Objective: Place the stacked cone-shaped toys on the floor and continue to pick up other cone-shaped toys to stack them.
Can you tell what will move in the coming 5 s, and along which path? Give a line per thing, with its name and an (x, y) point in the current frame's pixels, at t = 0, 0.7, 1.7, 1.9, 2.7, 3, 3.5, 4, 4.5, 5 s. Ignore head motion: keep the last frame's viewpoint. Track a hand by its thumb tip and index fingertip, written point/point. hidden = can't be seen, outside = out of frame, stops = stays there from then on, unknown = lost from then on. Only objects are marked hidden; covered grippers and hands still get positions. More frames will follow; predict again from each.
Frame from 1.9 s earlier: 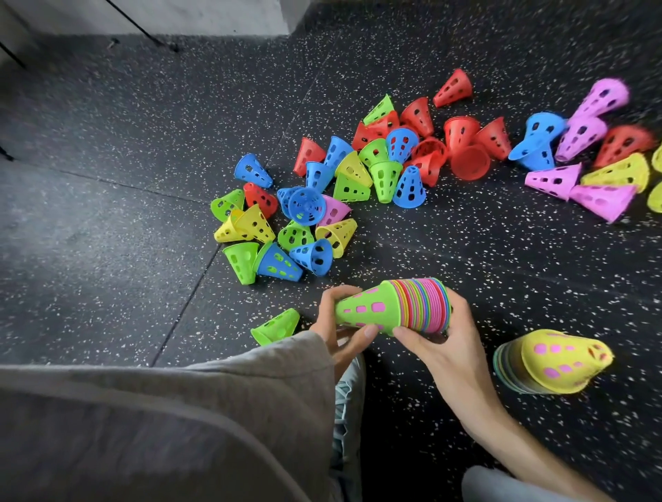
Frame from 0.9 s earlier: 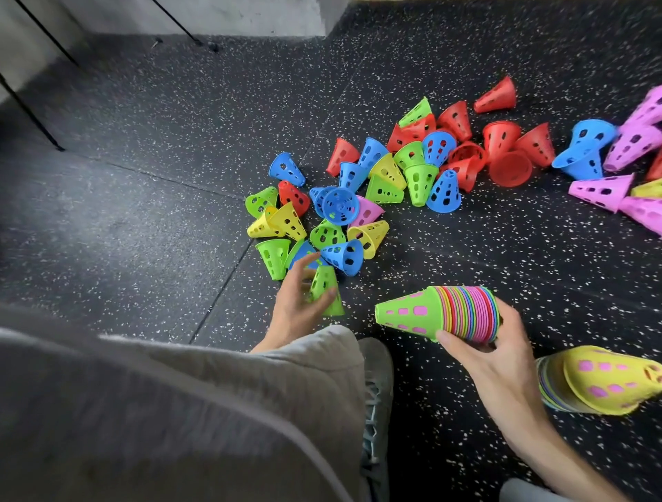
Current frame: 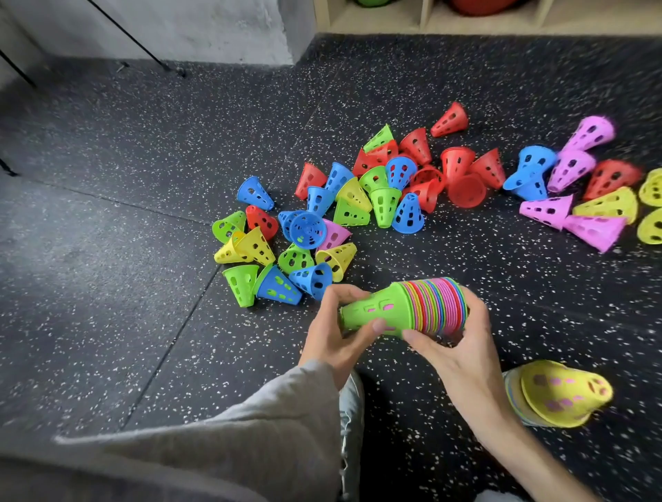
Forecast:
multicolored stack of cones: (416, 307) (503, 214) (582, 227) (562, 233) (560, 254) (549, 256) (544, 260) stops
green cone: (374, 311) (463, 216) (552, 220) hidden hidden hidden hidden hidden hidden hidden
blue cone: (408, 214) (408, 214) (490, 244) (510, 249) (535, 279) (533, 284) (527, 283) stops
pink cone: (598, 231) (598, 231) (598, 231) (598, 231) (598, 231) (598, 231) (604, 226) (554, 237) hidden hidden
pink cone: (548, 211) (548, 211) (548, 211) (548, 211) (548, 211) (548, 211) (548, 211) (548, 211) (548, 209) (573, 213)
left hand: (385, 321)/(366, 299) (410, 222)/(417, 187) (475, 257)/(467, 239) (503, 268)/(485, 249) (560, 288)/(571, 209) (561, 281)/(548, 218) (553, 282)/(540, 220) (550, 282)/(539, 213) stops
right hand: (403, 337)/(445, 288) (486, 235)/(539, 187) (553, 247)/(605, 202) (550, 258)/(592, 205) (577, 254)/(574, 218) (634, 226)/(629, 211) (637, 231)/(648, 207) (584, 233)/(571, 223) (571, 224)/(564, 205) (609, 213)/(593, 204)

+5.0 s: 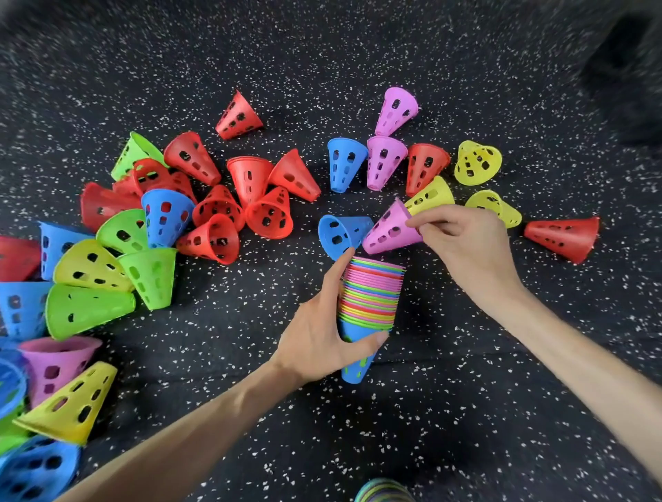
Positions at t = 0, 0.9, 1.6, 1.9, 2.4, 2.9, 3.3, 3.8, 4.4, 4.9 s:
multicolored stack of cones: (368, 307) (369, 309) (298, 325) (272, 336) (282, 318) (286, 308) (306, 277) (317, 298) (290, 321) (336, 314)
blue cone: (358, 355) (359, 356) (278, 361) (247, 372) (250, 367) (253, 353) (265, 319) (278, 337) hidden hidden
green cone: (85, 309) (85, 309) (85, 309) (85, 309) (85, 309) (84, 297) (143, 336) (236, 377) (258, 356) (326, 368)
left hand: (386, 335)/(351, 249) (386, 335)/(353, 249) (316, 371)/(273, 276) (287, 381)/(237, 281) (203, 351)/(174, 307) (60, 313)/(40, 274) (117, 319)/(129, 308) (254, 397)/(223, 337) (281, 371)/(239, 306) (351, 348)/(322, 255)
right hand: (427, 227)/(408, 222) (425, 240)/(409, 225) (302, 362)/(300, 281) (270, 398)/(279, 279) (282, 366)/(299, 267) (285, 352)/(306, 256) (299, 320)/(327, 233) (311, 335)/(339, 251) (280, 360)/(302, 269) (338, 311)/(325, 267)

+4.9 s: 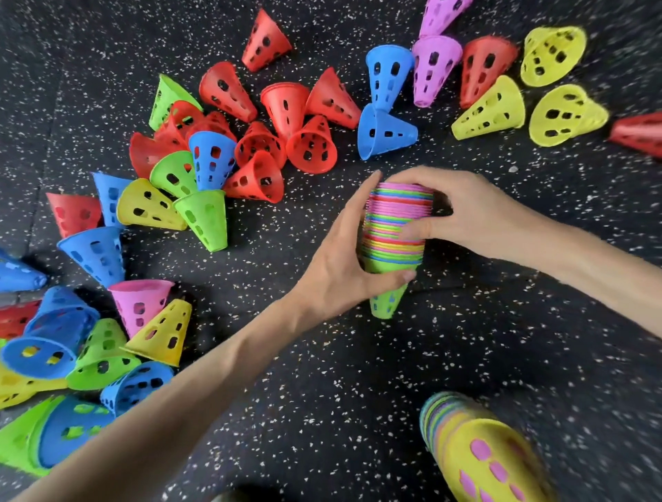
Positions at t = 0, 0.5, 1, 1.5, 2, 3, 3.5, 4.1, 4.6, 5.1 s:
multicolored stack of cones: (394, 238) (392, 235) (394, 237) (402, 238) (409, 247) (414, 233) (414, 233) (401, 241) (447, 234) (458, 237)
green cone: (387, 293) (392, 289) (394, 290) (397, 293) (399, 297) (383, 266) (388, 253) hidden hidden hidden
yellow cone: (493, 110) (493, 110) (434, 147) (407, 184) hidden hidden hidden hidden hidden hidden
red cone: (257, 178) (257, 178) (257, 178) (257, 178) (257, 178) (306, 229) (353, 272) (370, 264) (425, 283) (425, 295)
yellow cone: (565, 115) (565, 115) (565, 115) (565, 115) (565, 115) (565, 115) (565, 115) (565, 115) (565, 115) (599, 116)
left hand: (412, 272)/(374, 178) (408, 263)/(363, 184) (411, 262)/(366, 183) (419, 272)/(376, 182) (407, 283)/(362, 198) (336, 260)/(302, 197) (371, 295)/(343, 232) (389, 282)/(362, 226) (469, 274)/(448, 177) (475, 267)/(467, 188)
right hand: (397, 235)/(381, 188) (500, 127)/(496, 98) (457, 138)/(459, 99) (407, 205)/(396, 180) (402, 269)/(403, 181) (406, 242)/(439, 176) (400, 234)/(444, 179) (389, 272)/(431, 174) (452, 269)/(460, 158) (596, 123)/(576, 101)

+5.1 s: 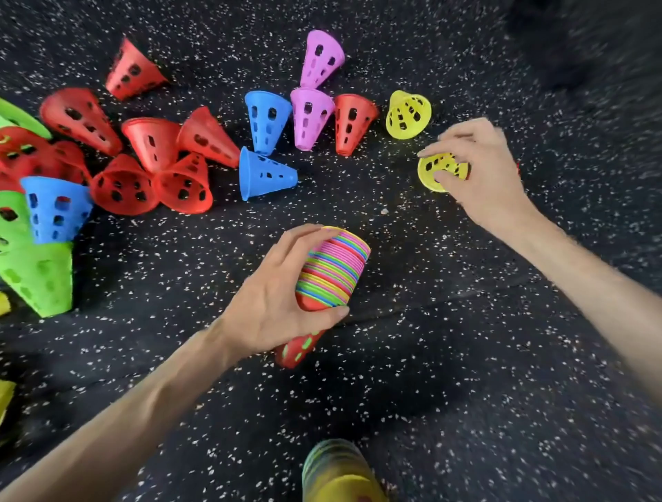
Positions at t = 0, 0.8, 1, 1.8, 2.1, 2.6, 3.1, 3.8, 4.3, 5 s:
multicolored stack of cones: (329, 282) (324, 286) (321, 294) (330, 294) (328, 290) (330, 288) (321, 295) (307, 296) (311, 289) (311, 289)
red cone: (301, 342) (295, 351) (296, 365) (306, 366) (316, 358) (317, 357) (307, 375) (287, 357) (287, 342) (275, 332)
yellow cone: (442, 171) (391, 181) (352, 224) (350, 247) hidden hidden hidden hidden hidden hidden
red cone: (496, 193) (496, 193) (496, 193) (496, 193) (489, 189) (460, 189) (322, 239) hidden hidden hidden
green cone: (39, 275) (39, 275) (39, 275) (39, 275) (39, 275) (39, 275) (39, 275) (39, 275) (41, 277) (201, 364)
left hand: (345, 311)/(336, 234) (345, 321)/(328, 235) (345, 331)/(308, 231) (349, 329)/(326, 233) (356, 321)/(322, 226) (359, 323)/(325, 224) (351, 335)/(307, 232) (229, 311)/(189, 243) (89, 302)/(23, 248) (185, 400)/(200, 330)
right hand: (438, 177)/(421, 158) (397, 202)/(401, 189) (371, 223)/(369, 236) (359, 275)/(351, 260) (490, 199)/(484, 178) (485, 198)/(484, 174) (350, 238)/(329, 226) (310, 319)/(309, 228) (303, 314)/(327, 218) (298, 306)/(340, 224)

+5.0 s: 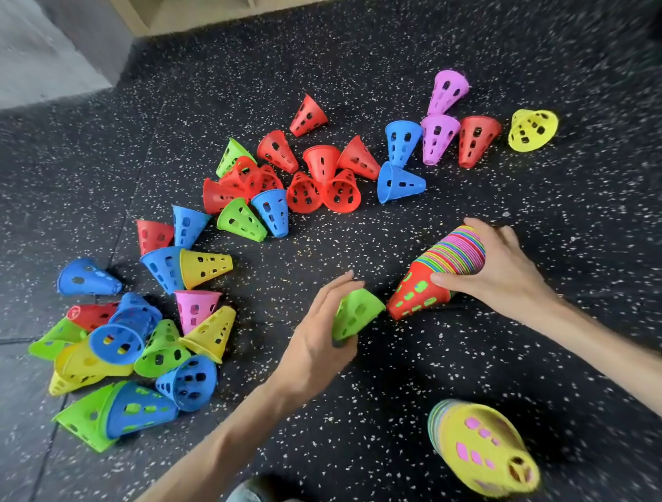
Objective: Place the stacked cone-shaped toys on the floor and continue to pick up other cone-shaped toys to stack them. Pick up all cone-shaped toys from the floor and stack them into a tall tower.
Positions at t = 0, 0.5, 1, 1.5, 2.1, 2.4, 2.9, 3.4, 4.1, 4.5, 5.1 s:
multicolored stack of cones: (443, 267) (441, 260) (436, 268) (422, 251) (526, 252) (512, 336) (445, 376) (457, 382) (471, 409) stops
red cone: (416, 292) (424, 278) hidden hidden hidden hidden hidden hidden hidden hidden hidden
green cone: (357, 313) (401, 297) (392, 287) (377, 273) hidden hidden outside (499, 436) outside outside hidden
left hand: (343, 338)/(362, 284) (392, 321)/(397, 271) (391, 309)/(386, 271) (384, 296)/(363, 256) unknown
right hand: (433, 276)/(468, 217) (428, 272)/(469, 217) (447, 276)/(469, 220) (470, 253)/(473, 200) unknown

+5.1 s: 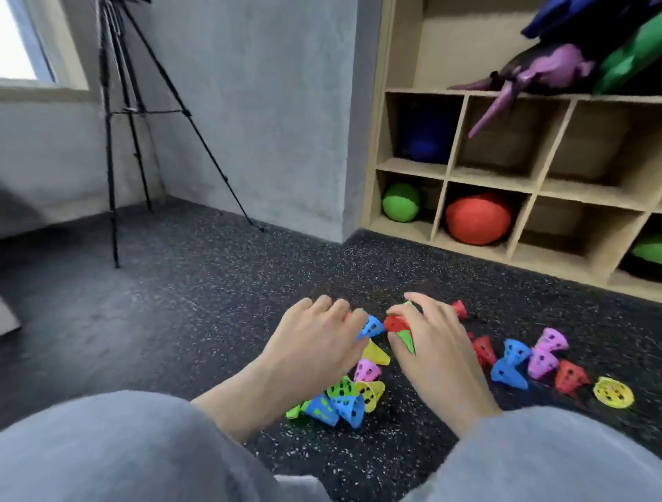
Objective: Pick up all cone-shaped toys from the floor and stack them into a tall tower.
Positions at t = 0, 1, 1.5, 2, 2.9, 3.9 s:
nested blue and green cones: (322, 410) (317, 416) (311, 454) (310, 465) (307, 458) (327, 426)
blue cone: (350, 410) (344, 406) (331, 434) (320, 459) hidden hidden
yellow cone: (369, 393) (369, 393) (369, 393) (369, 393) (352, 408) hidden
left hand: (364, 339)/(349, 331) (314, 405)/(319, 393) (316, 466)/(317, 428) (319, 474)/(312, 437) (317, 468)/(303, 427) (295, 416)/(284, 393)
right hand: (390, 338)/(389, 316) (352, 401)/(348, 392) (343, 430)/(335, 414) (331, 452)/(318, 443) (356, 410)/(357, 410) (336, 424)/(338, 435)

